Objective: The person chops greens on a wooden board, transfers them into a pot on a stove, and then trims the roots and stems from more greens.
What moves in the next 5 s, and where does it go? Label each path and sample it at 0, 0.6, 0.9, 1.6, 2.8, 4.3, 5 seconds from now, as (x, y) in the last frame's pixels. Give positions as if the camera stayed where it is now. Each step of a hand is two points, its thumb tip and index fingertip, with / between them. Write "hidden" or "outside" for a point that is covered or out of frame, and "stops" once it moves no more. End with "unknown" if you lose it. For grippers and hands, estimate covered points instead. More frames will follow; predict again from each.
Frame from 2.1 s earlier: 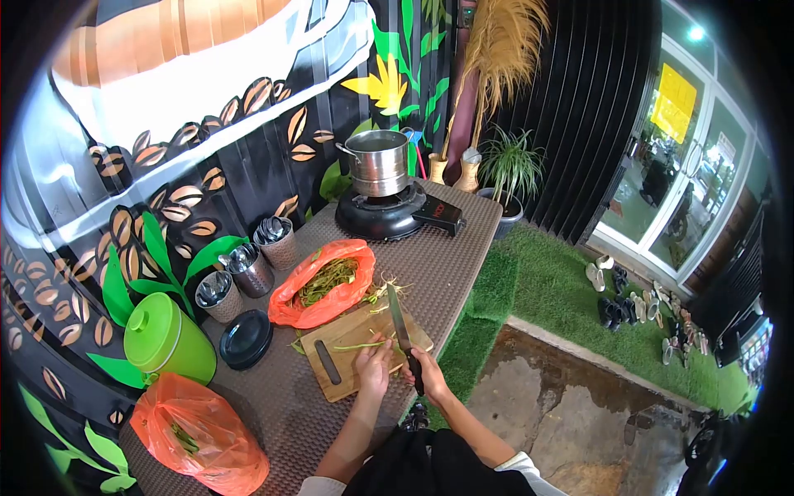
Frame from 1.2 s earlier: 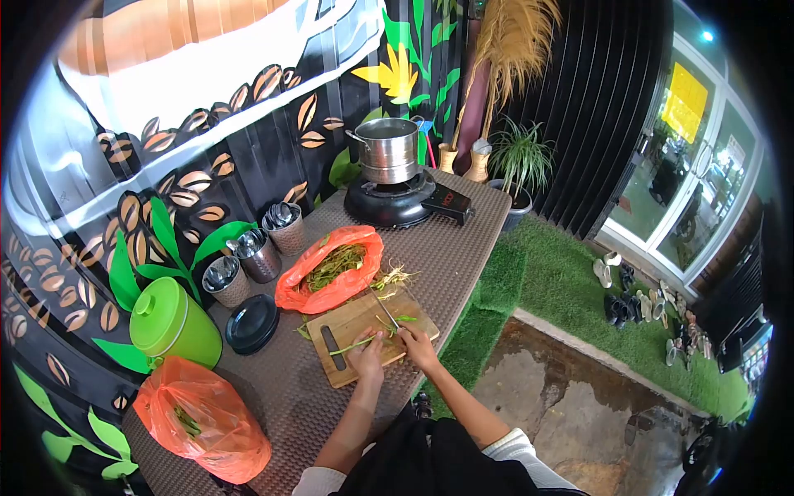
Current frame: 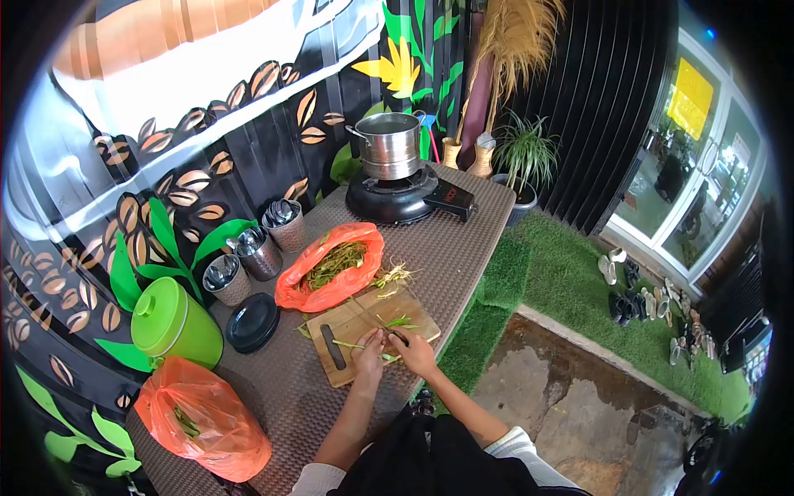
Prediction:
black-handled kitchen knife: (386, 329) (399, 322) (397, 315) (417, 310) (412, 322) (414, 313) (421, 310)
leafy green stalk: (368, 350) (368, 335) (369, 330) (392, 328) (393, 324) (394, 323) (404, 328)
left hand: (380, 329)/(378, 325) (381, 318)/(381, 319) (364, 309)/(384, 307) (393, 321)/(392, 319) (394, 322)/(393, 316) (380, 313)/(385, 309) (407, 319)/(406, 312)
right hand: (394, 333)/(397, 325) (401, 324)/(403, 329) (388, 338)/(391, 335) (413, 329)/(417, 329) (424, 328)/(414, 338) (409, 334)/(414, 341) (435, 312)/(425, 325)

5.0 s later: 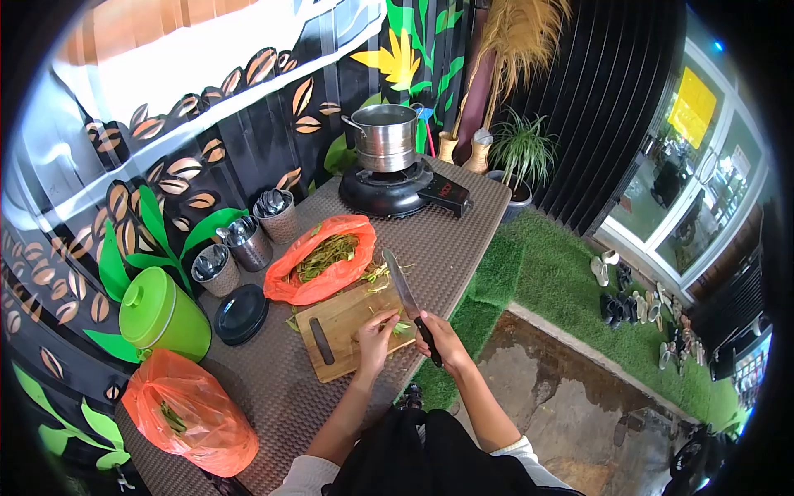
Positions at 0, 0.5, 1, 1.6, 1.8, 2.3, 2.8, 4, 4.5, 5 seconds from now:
black-handled kitchen knife: (412, 308) (412, 313) (407, 314) (410, 321) (408, 323) (406, 322) (417, 315) stops
leafy green stalk: (395, 325) (395, 326) (395, 327) (394, 328) (395, 327) (395, 326) (404, 315) (407, 323) (411, 333) (412, 334)
right hand: (426, 310)/(416, 323) (423, 313)/(414, 324) (422, 319)/(409, 315) (426, 324)/(411, 331) (423, 326)/(407, 330) (421, 327)/(407, 321) (430, 325)/(416, 318) (426, 329)/(416, 315) stops

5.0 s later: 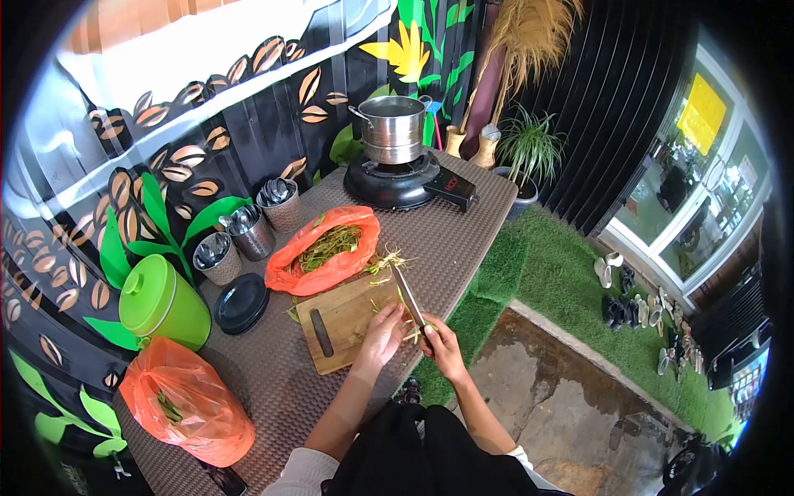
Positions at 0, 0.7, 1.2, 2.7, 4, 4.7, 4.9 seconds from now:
right hand: (425, 325)/(417, 311) (420, 324)/(413, 310) (422, 323)/(415, 313) (418, 324)/(411, 313) (415, 320)/(413, 313) (415, 312)/(415, 311) (415, 311)/(415, 312)

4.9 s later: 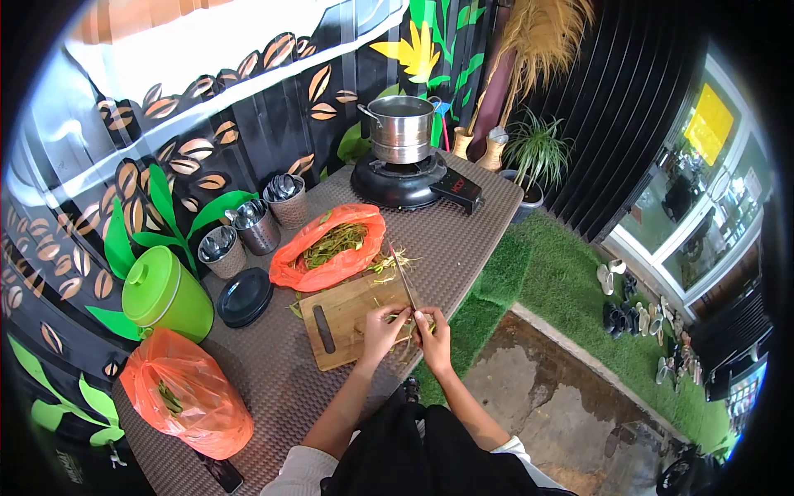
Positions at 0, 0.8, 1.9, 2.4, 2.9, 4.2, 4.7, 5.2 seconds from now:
black-handled kitchen knife: (411, 301) (403, 289) (389, 295) (390, 328) (390, 355) (410, 279) (423, 312) (411, 326)
leafy green stalk: (409, 329) (393, 317) (384, 314) (395, 317) stops
left hand: (408, 306)/(409, 304) (384, 308)/(387, 310) (388, 317)/(392, 315) (353, 312)/(348, 308) (359, 335)/(356, 330) (358, 303)/(355, 296) (384, 318)/(382, 312) (379, 308)/(378, 302)
right hand: (418, 311)/(418, 312) (412, 293)/(407, 305) (401, 292)/(392, 310) (398, 334)/(400, 331) (404, 364)/(403, 362) (415, 290)/(420, 284) (427, 328)/(429, 323) (418, 338)/(421, 332)

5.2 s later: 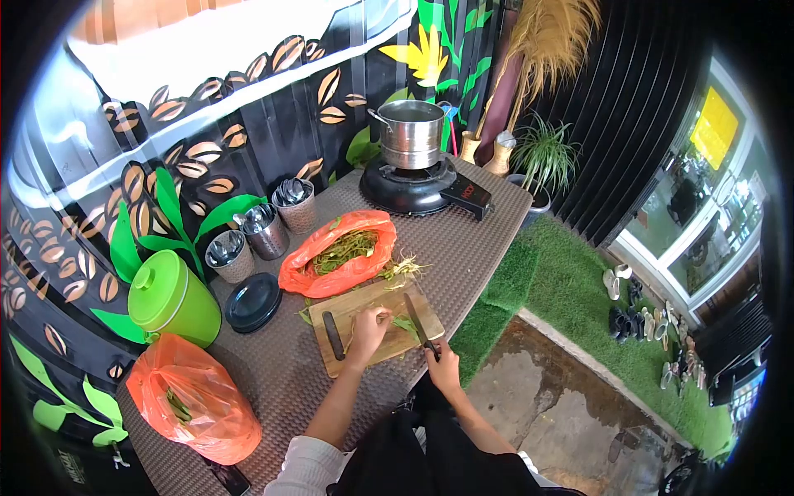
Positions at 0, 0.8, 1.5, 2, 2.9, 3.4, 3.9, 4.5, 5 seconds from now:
black-handled kitchen knife: (422, 334) (429, 334) (425, 312) (425, 311) (430, 313) (424, 318) (406, 345) (386, 354) (416, 336)
leafy green stalk: (403, 324) (403, 325) (408, 327) (411, 330) (411, 338) (411, 343) (386, 321) (366, 323) (388, 329)
left hand: (390, 315)/(389, 309) (400, 307)/(399, 306) (404, 315)/(408, 308) (413, 320)/(412, 313) (414, 321)/(416, 320) (410, 324)/(417, 326) (368, 310)/(367, 310) (378, 315)/(376, 312) (401, 325)/(398, 322)
right hand: (429, 345)/(432, 339) (434, 344)/(437, 339) (424, 327)/(429, 324) (415, 326)/(416, 331) (421, 324)/(422, 332) (417, 326)/(419, 338) (410, 353)/(420, 356) (387, 357)/(396, 358) (418, 345)/(427, 347)

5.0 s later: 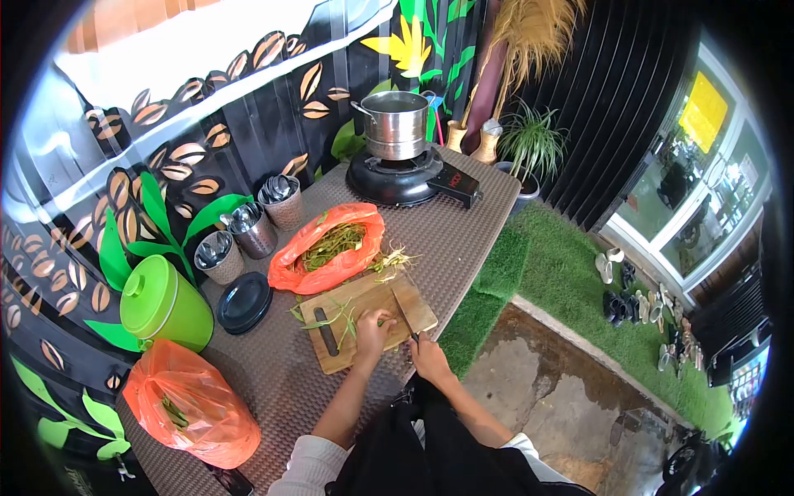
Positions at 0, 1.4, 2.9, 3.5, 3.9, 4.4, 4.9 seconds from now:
black-handled kitchen knife: (409, 327) (401, 323) (395, 319) (399, 319) (398, 317) (399, 322) (397, 329)
right hand: (411, 337)/(421, 338) (404, 330)/(414, 333) (397, 329)/(408, 331) (403, 330)/(412, 331) (399, 325)/(409, 328) (400, 332)/(410, 331) (398, 338)/(409, 340)

